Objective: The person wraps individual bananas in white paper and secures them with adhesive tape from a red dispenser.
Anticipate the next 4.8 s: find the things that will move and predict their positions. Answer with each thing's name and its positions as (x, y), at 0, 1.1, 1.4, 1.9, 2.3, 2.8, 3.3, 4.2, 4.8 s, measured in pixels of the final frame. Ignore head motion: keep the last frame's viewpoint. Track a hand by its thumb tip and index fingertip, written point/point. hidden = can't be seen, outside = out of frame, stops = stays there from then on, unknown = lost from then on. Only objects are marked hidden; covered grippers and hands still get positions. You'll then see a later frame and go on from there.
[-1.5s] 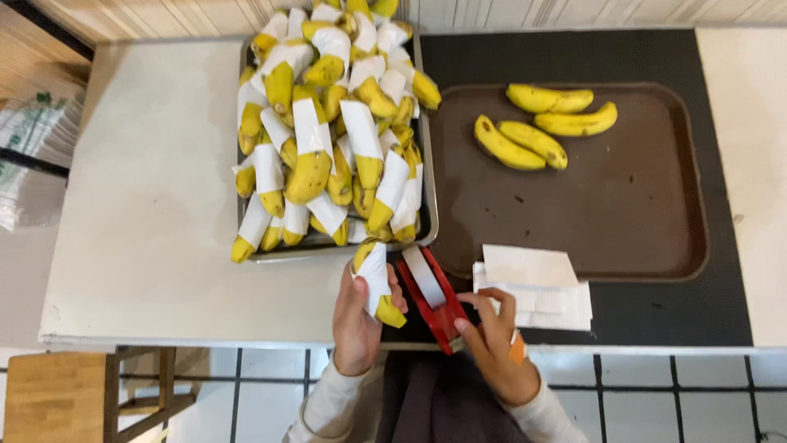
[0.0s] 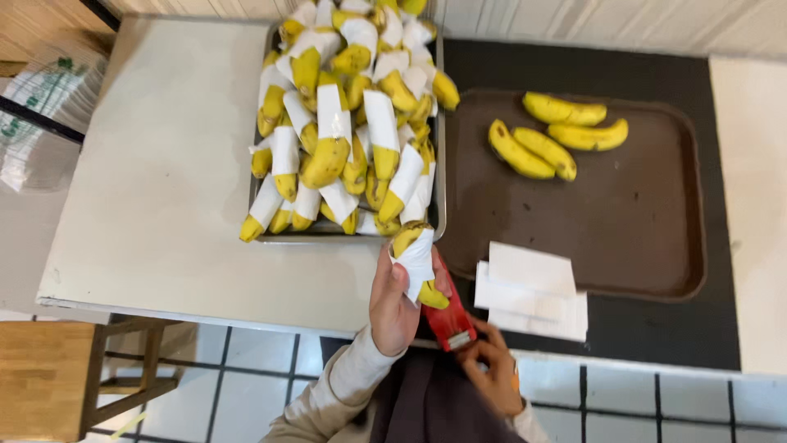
banana wrapped in white paper: (416, 263) (475, 240) (484, 242) (487, 239) (483, 234) (476, 241) (469, 253) (422, 261) (278, 203)
left hand: (397, 272)/(425, 246) (461, 263)/(469, 222) (469, 265)/(474, 222) (470, 264)/(476, 222) (467, 259)/(472, 220) (458, 255)/(473, 221) (452, 260)/(471, 232) (433, 279)/(430, 233) (339, 215)/(279, 194)
right hand: (465, 361)/(469, 374) (483, 283)/(537, 229) (486, 271)/(546, 218) (485, 261)/(527, 222) (482, 253)/(518, 225) (470, 250)/(473, 247) (467, 260)/(468, 224) (498, 256)/(505, 221) (555, 278)/(550, 271)

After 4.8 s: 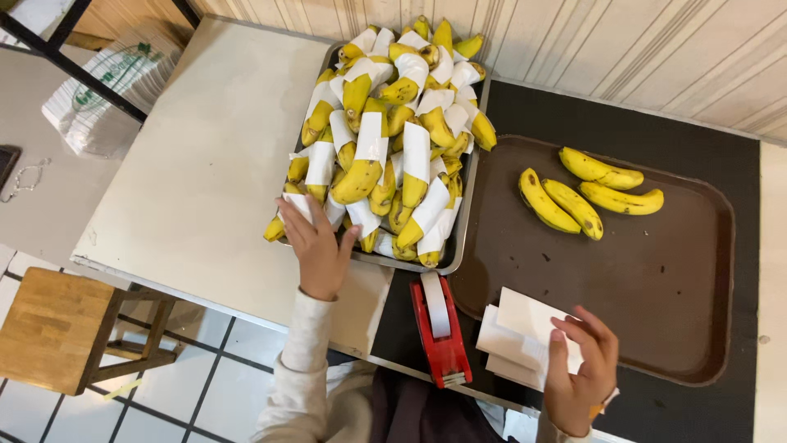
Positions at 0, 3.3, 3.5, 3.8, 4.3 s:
white paper sheet: (531, 317) (526, 321) (533, 323) (560, 279) (502, 222)
right hand: (561, 336)/(558, 328) (559, 325)/(578, 327) (548, 330)/(583, 325) (590, 290)/(589, 290) (538, 214)/(553, 202)

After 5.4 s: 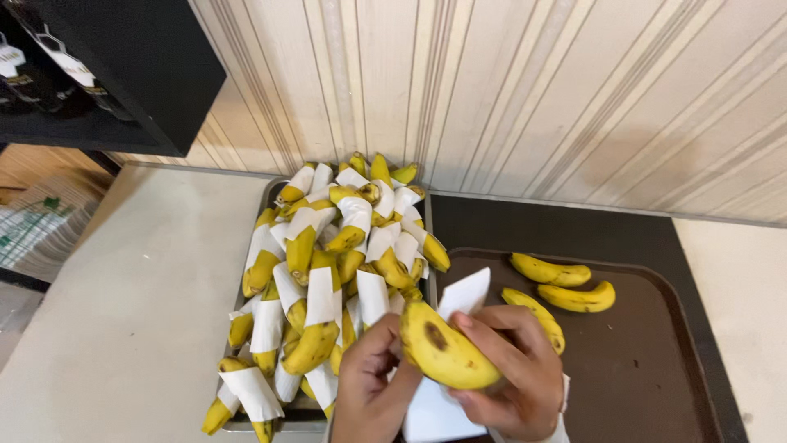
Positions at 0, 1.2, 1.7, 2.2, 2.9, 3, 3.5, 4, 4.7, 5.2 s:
yellow banana with a dark spot: (448, 351) (435, 342) (493, 370) (499, 368) (491, 367) (491, 364) (495, 369) (468, 399) outside outside
white paper sheet: (445, 363) (471, 349) (497, 375) (492, 371) (484, 373) (483, 371) (489, 387) (447, 427) outside outside
left hand: (423, 353)/(426, 358) (442, 365)/(460, 314) (504, 382)/(518, 347) (494, 382)/(518, 326) (499, 387)/(511, 341) (500, 391)/(509, 338) (516, 409)/(521, 353) outside/(483, 383) outside/(512, 424) outside/(509, 435)
right hand: (455, 397)/(466, 323) (565, 388)/(592, 372) (511, 403)/(511, 404) (503, 379)/(507, 372) (511, 403)/(517, 360) (514, 395)/(522, 369) (536, 404)/(534, 407) outside outside outside

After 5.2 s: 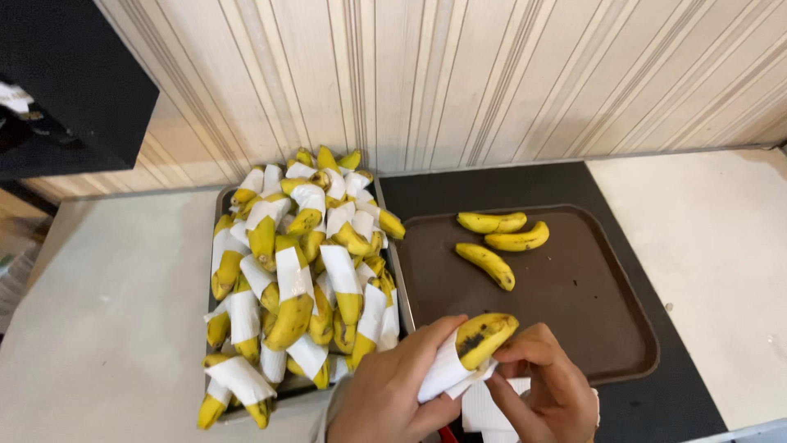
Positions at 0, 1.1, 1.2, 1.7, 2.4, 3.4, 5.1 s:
yellow banana with a dark spot: (465, 354) (494, 431) (489, 431) (485, 423) (480, 423) (483, 427) (449, 352)
white paper sheet: (451, 370) outside outside (482, 433) (478, 431) (483, 427) (447, 362)
left hand: (461, 404)/(463, 325) outside/(490, 407) outside/(487, 400) (470, 429)/(483, 381) (482, 431)/(482, 376) (480, 426)/(490, 386) (422, 370)/(461, 309)
right hand: (486, 375)/(495, 359) (523, 428)/(525, 431) (516, 429)/(516, 423) (503, 405)/(499, 409) (498, 400)/(492, 405) (493, 373)/(474, 369) outside

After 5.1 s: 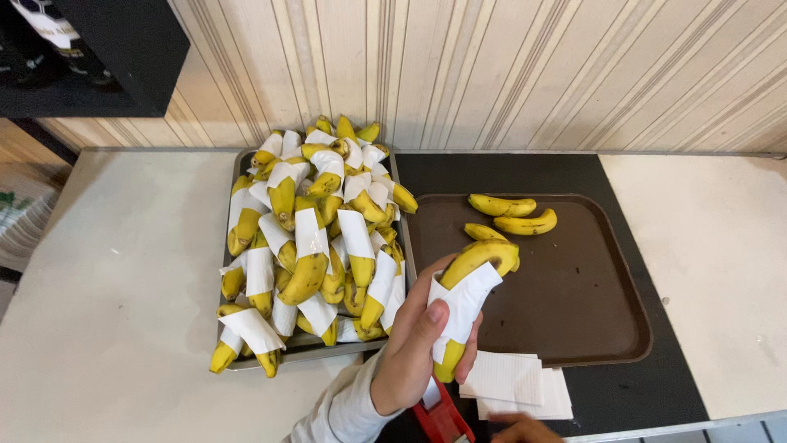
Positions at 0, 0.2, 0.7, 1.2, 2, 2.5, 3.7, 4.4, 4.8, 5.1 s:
yellow banana with a dark spot: (465, 299) (472, 298) (483, 286) (480, 278) (487, 285) (461, 278) (296, 189) stops
yellow banana: (487, 235) (487, 235) (487, 235) (487, 235) (487, 235) (487, 235) (480, 250) (374, 322) (391, 322) (400, 327)
white paper sheet: (462, 308) (470, 304) (480, 298) (476, 290) (484, 293) (454, 286) (296, 189) stops
left hand: (440, 311)/(475, 267) (451, 313)/(481, 264) (470, 310)/(474, 251) (470, 301)/(467, 246) (471, 301)/(484, 260) (453, 294)/(457, 249) (456, 270)/(443, 226) (422, 351)/(409, 303) (438, 343)/(414, 299) (446, 348)/(422, 303)
right hand: outside/(499, 434) (531, 410)/(519, 398) (510, 336)/(552, 277) (496, 311)/(558, 258) (534, 388)/(531, 379) (479, 409)/(482, 284) (501, 265)/(491, 261) (520, 378)/(554, 355) (516, 370)/(535, 365) (526, 366)/(535, 369)

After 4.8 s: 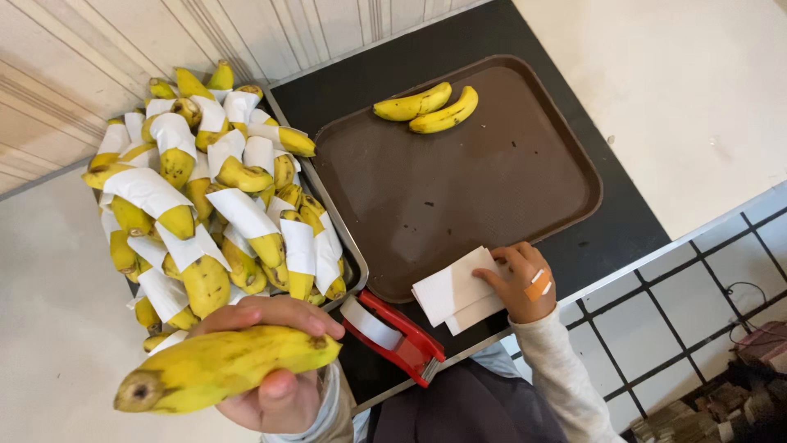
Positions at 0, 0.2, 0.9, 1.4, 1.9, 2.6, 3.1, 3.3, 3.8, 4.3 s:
yellow banana: (228, 365) (235, 364) (225, 249) (192, 246) (217, 249) (242, 228) (282, 217) (286, 210) (269, 199) (271, 188)
white paper sheet: (456, 284) (453, 284) (107, 281) (119, 259) (113, 282) (133, 275) (158, 261) (165, 256) (175, 226) (166, 209)
left hand: (275, 381)/(251, 322) (288, 381)/(263, 322) (246, 304)/(235, 227) (210, 284)/(206, 219) (195, 304)/(224, 212) (208, 296)/(178, 220) (243, 276)/(211, 223) (218, 276)/(224, 208) (289, 270)/(260, 217) (276, 298)/(279, 205)
right hand: (477, 276)/(494, 263) (484, 270)/(493, 270) (266, 304)/(286, 294) (265, 281)/(262, 254) (265, 283)/(264, 185) (303, 256)/(281, 204) (298, 248)/(294, 188) (306, 236)/(297, 174) (313, 229)/(309, 152) (318, 228)/(311, 145)

